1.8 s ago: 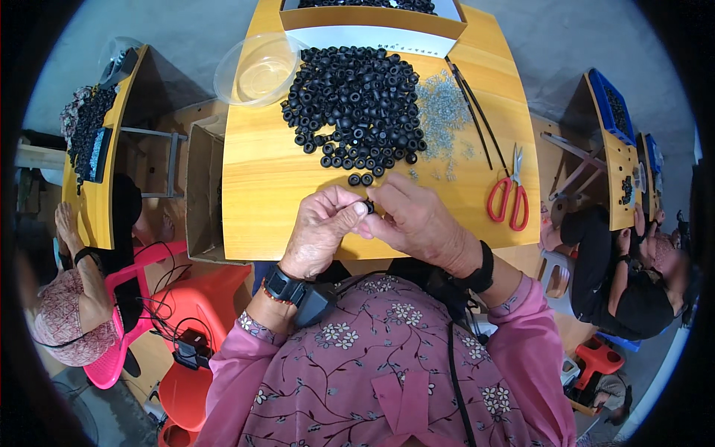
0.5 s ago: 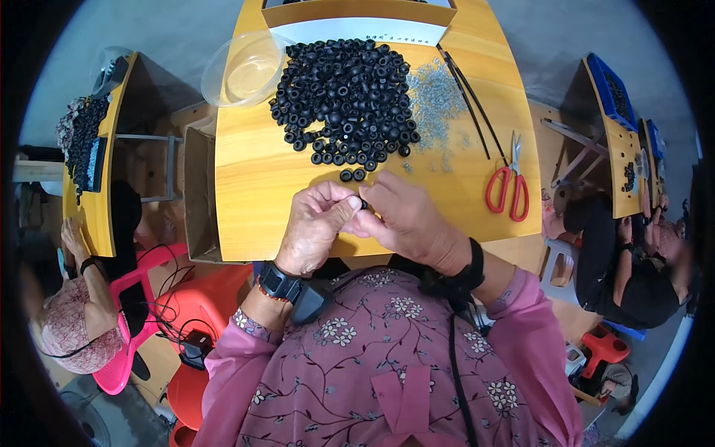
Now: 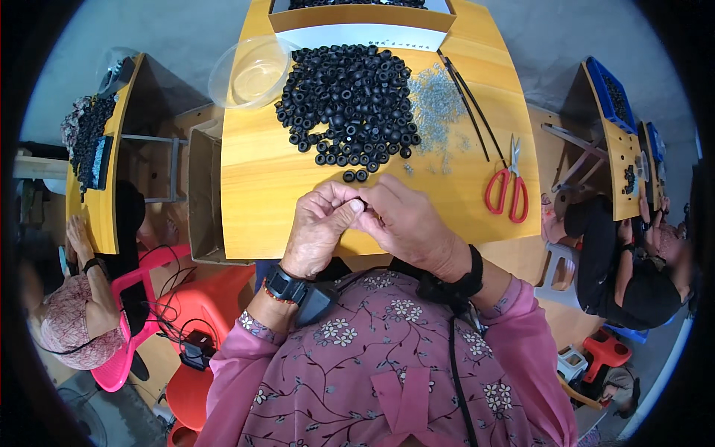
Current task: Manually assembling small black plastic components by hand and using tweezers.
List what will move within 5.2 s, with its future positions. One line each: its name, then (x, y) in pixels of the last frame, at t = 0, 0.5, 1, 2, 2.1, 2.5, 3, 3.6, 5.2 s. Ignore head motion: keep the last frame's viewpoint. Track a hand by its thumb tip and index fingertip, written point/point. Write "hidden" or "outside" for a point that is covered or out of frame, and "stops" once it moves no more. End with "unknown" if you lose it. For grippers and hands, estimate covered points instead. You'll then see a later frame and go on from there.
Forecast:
black plastic ring assembly: (362, 203) (359, 204) (361, 200) (357, 197) (358, 197) (356, 199) (356, 197) (353, 196) (346, 202)
left hand: (358, 202)/(361, 199) (358, 206)/(361, 198) (357, 203)/(359, 196) (352, 198)/(356, 193) (352, 198)/(357, 193) (351, 198)/(356, 193) (350, 197)/(355, 192) (351, 199)/(353, 193) (339, 197)/(346, 196)
right hand: (362, 218)/(367, 200) (374, 214)/(378, 209) (374, 204)/(373, 199) (370, 200)/(357, 188) (371, 199)/(356, 188) (371, 199)/(356, 186) (370, 196)/(363, 188) (368, 197)/(362, 192) (357, 213)/(347, 194)

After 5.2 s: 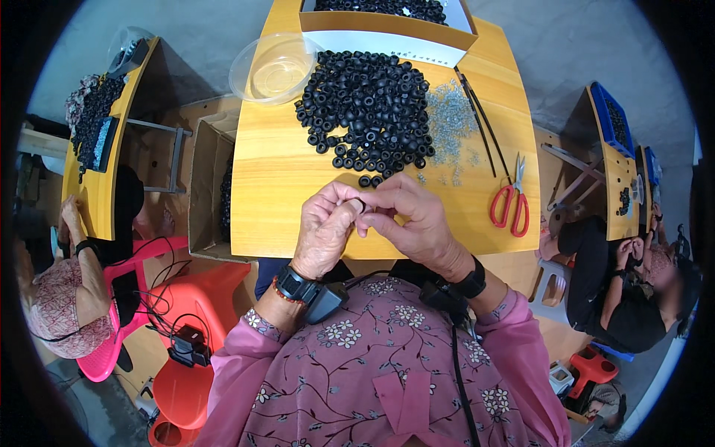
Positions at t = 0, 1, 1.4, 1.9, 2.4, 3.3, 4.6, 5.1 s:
black plastic ring cap: (364, 181) (364, 181) (364, 181) (364, 181) (364, 181) (360, 184) (362, 200) (363, 198)
tiny metal spring: hidden hidden hidden hidden hidden hidden (475, 159) (478, 178)
left hand: (355, 200)/(360, 200) (362, 198)/(370, 198) (368, 200)/(372, 205) (363, 198)/(370, 204) (361, 199)/(367, 208) (198, 197)/(186, 189) (364, 206)/(352, 197) (366, 207)/(354, 195)
right hand: (371, 218)/(365, 198) (375, 213)/(381, 196) (372, 221)/(381, 205) (373, 218)/(386, 209) (368, 221)/(379, 207) (371, 196)/(370, 184) (484, 170)/(483, 163) (487, 180)/(487, 177)

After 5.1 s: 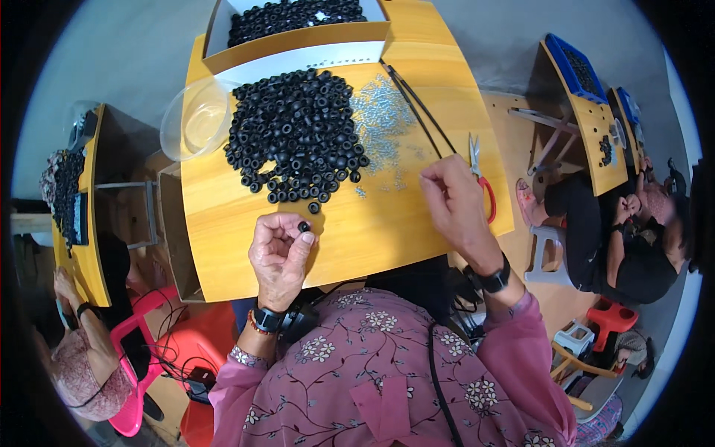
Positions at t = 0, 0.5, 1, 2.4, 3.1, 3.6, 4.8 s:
black plastic ring cap: (304, 227) (308, 225) (306, 226) (276, 229) (274, 224) (289, 232) (289, 234)
small black plastic insert: hidden hidden hidden hidden (316, 224) (307, 215) (291, 232)
tiny metal spring: (421, 177) (310, 223) (312, 228) hidden hidden hidden hidden
left hand: (310, 234)/(297, 224) (311, 234)/(304, 220) (309, 231)/(303, 223) (279, 231)/(273, 226) (272, 227)/(269, 218) (291, 238)/(289, 228) (293, 235)/(290, 228)
right hand: (432, 177)/(431, 174) (322, 226)/(319, 224) (320, 236)/(307, 223) (281, 177)/(280, 174) (319, 227)/(307, 218) (314, 218)/(303, 210) (300, 233)/(288, 226)

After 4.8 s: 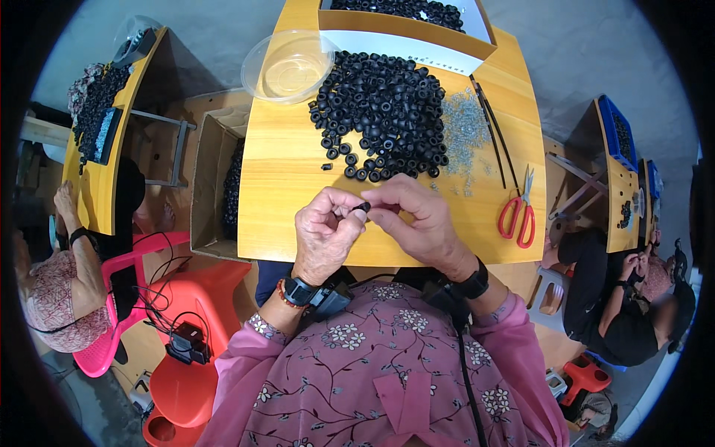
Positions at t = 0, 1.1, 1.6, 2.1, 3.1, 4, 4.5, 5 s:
left hand: (360, 211)/(359, 203) (363, 214)/(359, 205) (360, 207)/(364, 199) (367, 212)/(371, 208) (364, 206)/(371, 207) (371, 208)/(375, 205) stops
right hand: (375, 210)/(366, 199) (373, 205)/(367, 198) (383, 209)/(373, 201) (387, 215)/(376, 206) (377, 221)/(387, 210) (387, 210)/(388, 207) (387, 197)/(381, 196) (390, 203)/(378, 195)

